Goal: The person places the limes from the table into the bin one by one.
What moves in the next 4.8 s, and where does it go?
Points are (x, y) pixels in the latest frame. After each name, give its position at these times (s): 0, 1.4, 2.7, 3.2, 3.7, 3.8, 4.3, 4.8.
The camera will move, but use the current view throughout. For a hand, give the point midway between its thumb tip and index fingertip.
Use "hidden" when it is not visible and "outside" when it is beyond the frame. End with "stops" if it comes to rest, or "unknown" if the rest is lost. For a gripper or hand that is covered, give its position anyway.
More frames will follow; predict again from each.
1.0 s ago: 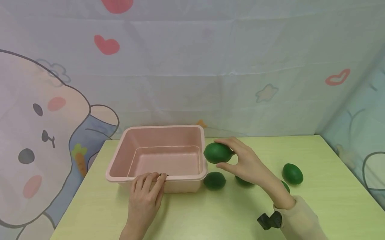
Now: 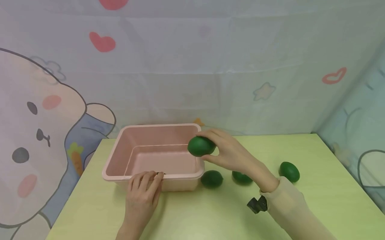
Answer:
green lime: (201, 146) (181, 138) (169, 141) (170, 143) (187, 172) stops
right hand: (197, 146) (179, 138) (168, 140) (170, 142) (171, 142) (171, 141) (173, 141) (177, 140)

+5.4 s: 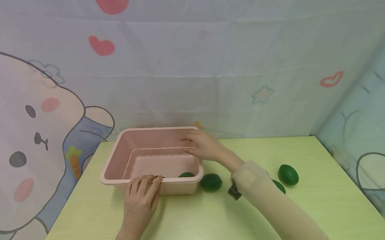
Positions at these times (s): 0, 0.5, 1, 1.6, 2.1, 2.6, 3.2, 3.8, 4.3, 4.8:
right hand: (182, 143) (186, 144) (190, 145) (197, 146) (204, 150) (211, 154) (218, 160) (229, 167) (238, 170) (246, 171)

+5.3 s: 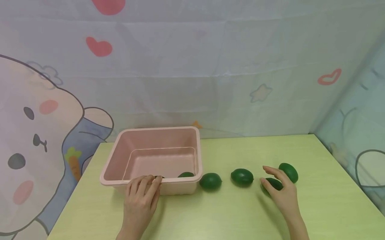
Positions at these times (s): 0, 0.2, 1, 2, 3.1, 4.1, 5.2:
green lime: (273, 187) (273, 187) (273, 187) (272, 187) (270, 188) (272, 185) (264, 172)
right hand: (256, 170) (260, 170) (265, 173) (264, 178) (262, 180) (264, 177) (258, 165)

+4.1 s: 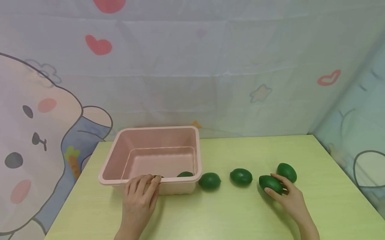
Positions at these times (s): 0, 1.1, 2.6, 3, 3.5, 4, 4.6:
green lime: (271, 185) (264, 171) (250, 154) (245, 150) (238, 144) (231, 141) (220, 141)
right hand: (263, 177) (257, 165) (242, 149) (238, 145) (231, 141) (224, 138) (213, 139)

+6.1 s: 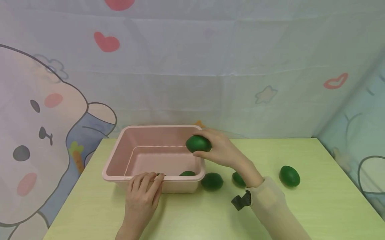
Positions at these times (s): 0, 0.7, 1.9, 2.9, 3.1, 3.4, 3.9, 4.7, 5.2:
green lime: (199, 144) (187, 145) (178, 150) (183, 165) stops
right hand: (192, 143) (182, 144) (176, 150) (177, 150) (177, 150) (176, 150) (178, 151) (182, 151) (186, 152)

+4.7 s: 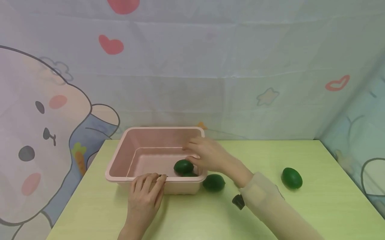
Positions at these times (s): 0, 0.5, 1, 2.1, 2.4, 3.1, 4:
right hand: (185, 152) (188, 153) (193, 153) (208, 156) (213, 157) (223, 162) (236, 167)

